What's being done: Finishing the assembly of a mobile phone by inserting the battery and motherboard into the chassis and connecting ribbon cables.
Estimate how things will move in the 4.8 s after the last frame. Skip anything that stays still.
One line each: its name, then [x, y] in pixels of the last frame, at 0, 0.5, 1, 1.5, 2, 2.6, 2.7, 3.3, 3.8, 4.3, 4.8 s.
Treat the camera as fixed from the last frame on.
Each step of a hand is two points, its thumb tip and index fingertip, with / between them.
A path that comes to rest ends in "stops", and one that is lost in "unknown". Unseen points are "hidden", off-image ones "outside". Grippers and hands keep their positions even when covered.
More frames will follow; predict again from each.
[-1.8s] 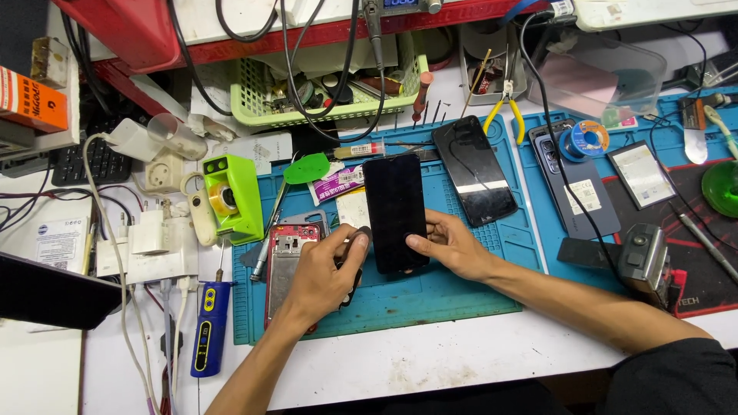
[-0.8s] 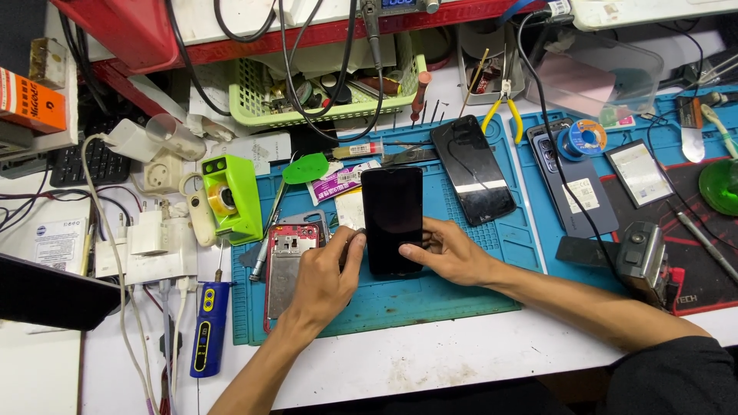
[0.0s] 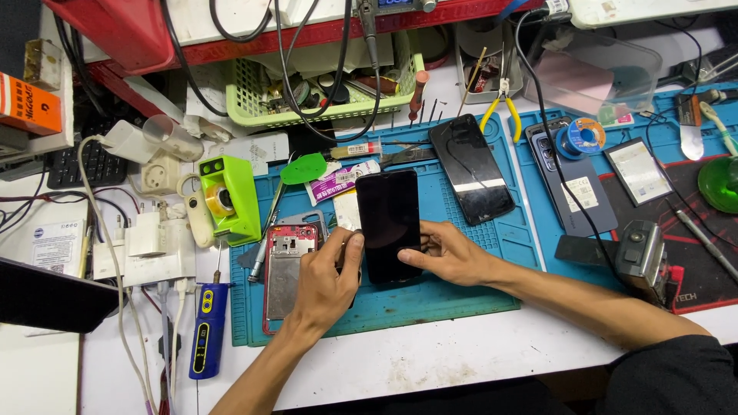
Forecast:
black phone screen assembly with motherboard: [390, 226] [386, 236] [382, 243] [381, 243] [392, 218] [396, 212] [396, 212] [397, 210] [383, 240] stops
left hand: [357, 239]/[366, 255] [350, 235]/[362, 250] [341, 233]/[354, 250] [342, 231]/[355, 248] [364, 236]/[368, 255] [367, 240]/[368, 259] [368, 240]/[368, 259] [361, 239]/[366, 256] [345, 230]/[354, 246] stops
right hand: [400, 253]/[384, 238] [394, 261]/[384, 253] [402, 267]/[384, 255] [399, 267]/[384, 257] [399, 243]/[394, 239] [407, 239]/[398, 227] [406, 239]/[396, 226] [406, 236]/[396, 227] [390, 264]/[389, 261] [397, 266]/[392, 264] [400, 265]/[395, 264]

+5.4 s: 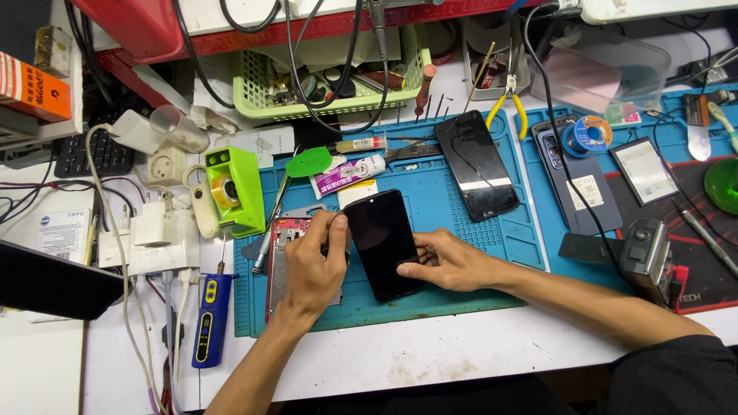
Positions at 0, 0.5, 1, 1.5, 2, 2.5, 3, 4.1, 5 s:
black phone screen assembly with motherboard: [384, 244] [385, 244] [389, 248] [393, 248] [397, 249] [398, 250] [389, 248] [388, 247] [383, 250]
left hand: [337, 219]/[348, 234] [341, 224]/[349, 233] [357, 248]/[358, 249] [360, 250]/[360, 256] [366, 256]/[362, 262] [365, 257]/[362, 265] [365, 266]/[356, 259] [364, 245]/[366, 238] [349, 249]/[366, 255]
right hand: [402, 267]/[398, 266] [402, 264]/[399, 267] [403, 255]/[405, 263] [399, 252]/[398, 258] [403, 252]/[388, 248] [402, 252]/[390, 250] [402, 253]/[398, 259] [396, 265]/[430, 218] [399, 253]/[392, 240]

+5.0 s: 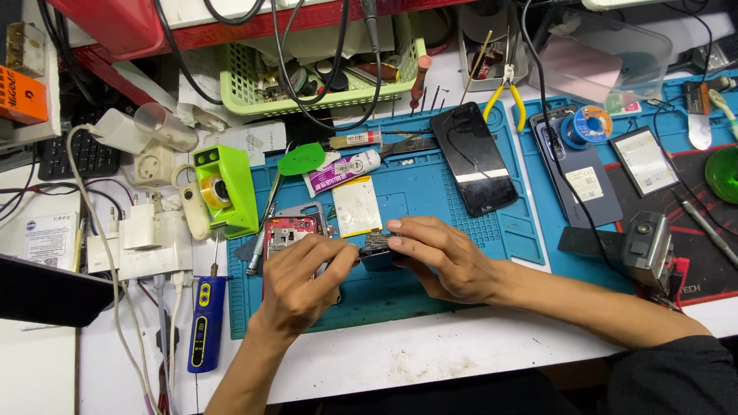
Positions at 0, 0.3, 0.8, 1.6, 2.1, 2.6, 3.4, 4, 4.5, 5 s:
black phone screen assembly with motherboard: [379, 251] [379, 250] [382, 252] [383, 251] [386, 255] [397, 245] [401, 245] [403, 240] [408, 230] [408, 227]
left hand: [344, 251]/[362, 257] [343, 252]/[359, 255] [349, 255]/[362, 257] [352, 254]/[362, 255] [351, 256]/[364, 259] [359, 247]/[373, 249] [372, 250]/[380, 251] [385, 253]/[389, 246] [376, 260]/[372, 261] [380, 262]/[374, 270]
right hand: [396, 254]/[388, 242] [397, 259]/[391, 248] [397, 256]/[398, 254] [400, 254]/[399, 251] [398, 255]/[397, 255] [403, 249]/[404, 231] [400, 274]/[404, 239] [405, 247]/[425, 223] [416, 217]/[438, 194] [417, 214]/[439, 191]

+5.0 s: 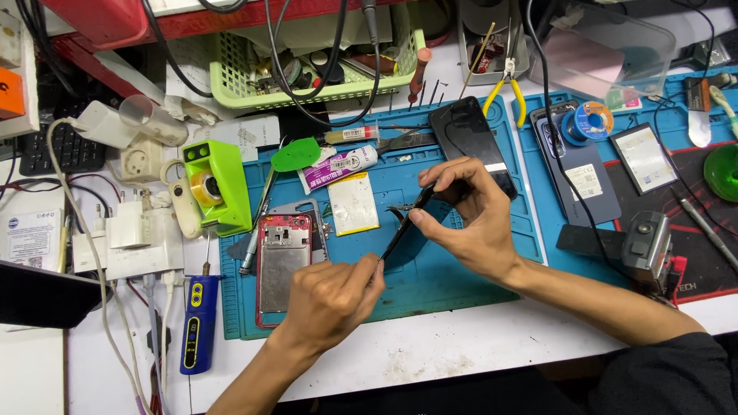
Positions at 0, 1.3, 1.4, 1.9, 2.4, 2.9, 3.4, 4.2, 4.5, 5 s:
black phone screen assembly with motherboard: [406, 226] [410, 224] [410, 225] [408, 243] [408, 253] [403, 256] [397, 251] [386, 246] [380, 249] [371, 250]
left hand: [376, 261]/[370, 270] [388, 255]/[378, 254] [388, 253]/[379, 254] [386, 268]/[388, 267] [389, 272]/[389, 267] [380, 272]/[388, 271] [381, 251]/[380, 253] [354, 231]/[363, 245] [348, 238]/[362, 246] [354, 253]/[359, 251]
right hand: [415, 213]/[438, 190] [413, 220]/[442, 196] [416, 219]/[442, 197] [399, 255]/[423, 240] [400, 273]/[422, 254] [392, 284]/[415, 241] [391, 260]/[399, 235] [385, 239]/[370, 232] [383, 248]/[366, 237] [381, 268]/[376, 250]

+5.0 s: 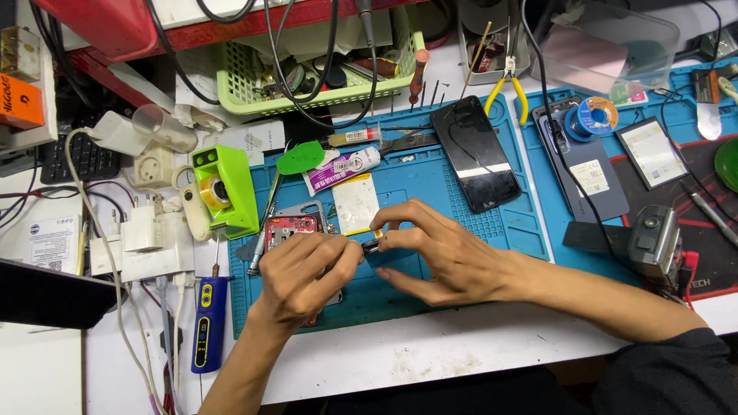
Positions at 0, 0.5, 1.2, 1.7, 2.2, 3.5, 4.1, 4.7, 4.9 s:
black phone screen assembly with motherboard: [374, 248] [372, 251] [399, 231] [396, 234] [393, 238] [398, 234] [399, 229] [398, 235] [398, 236]
black camera cover plate with silver foil: hidden hidden hidden hidden hidden hidden hidden [317, 231] [296, 261]
left hand: [357, 251]/[362, 249] [356, 256]/[362, 252] [351, 242]/[364, 243] [344, 252]/[365, 250] [349, 257]/[366, 253] [334, 252]/[359, 255] [324, 250]/[362, 243] [316, 221]/[324, 200] [363, 233]/[367, 205]
right hand: [384, 266]/[378, 247] [385, 272]/[379, 252] [395, 240]/[389, 213] [397, 238]/[384, 215] [397, 241]/[380, 220] [401, 236]/[389, 210] [408, 223]/[397, 202] [405, 229]/[393, 212] [403, 231]/[391, 213]

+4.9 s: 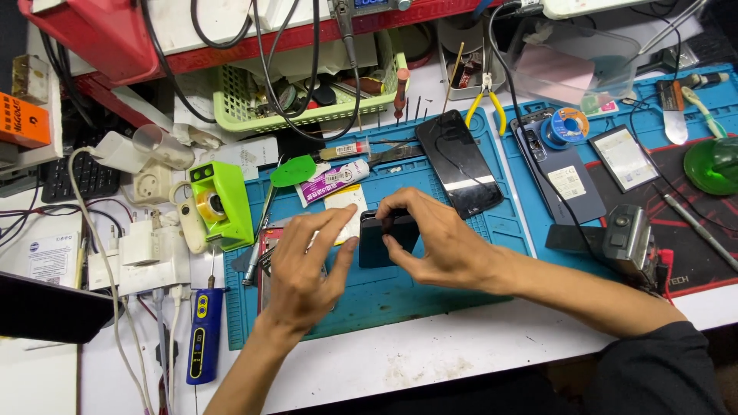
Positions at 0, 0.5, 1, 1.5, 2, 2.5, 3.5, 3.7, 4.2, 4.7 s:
black phone screen assembly with motherboard: [385, 239] [384, 244] [377, 246] [387, 249] [398, 240] [395, 242] [391, 260] [390, 265] [394, 274] [390, 266]
left hand: [353, 237]/[355, 210] [375, 255]/[359, 228] [374, 252]/[364, 244] [379, 254]/[371, 246] [386, 260]/[382, 230] [380, 254]/[371, 230] [389, 267]/[365, 249] [390, 272]/[368, 252] [387, 281]/[372, 259] [383, 276]/[370, 252]
right hand: [390, 234]/[378, 217] [384, 246]/[379, 223] [388, 246]/[386, 233] [392, 247]/[392, 237] [393, 243]/[395, 227] [396, 276]/[380, 233] [413, 291]/[387, 265] [412, 308]/[388, 271] [413, 319]/[388, 279] [404, 316]/[384, 271]

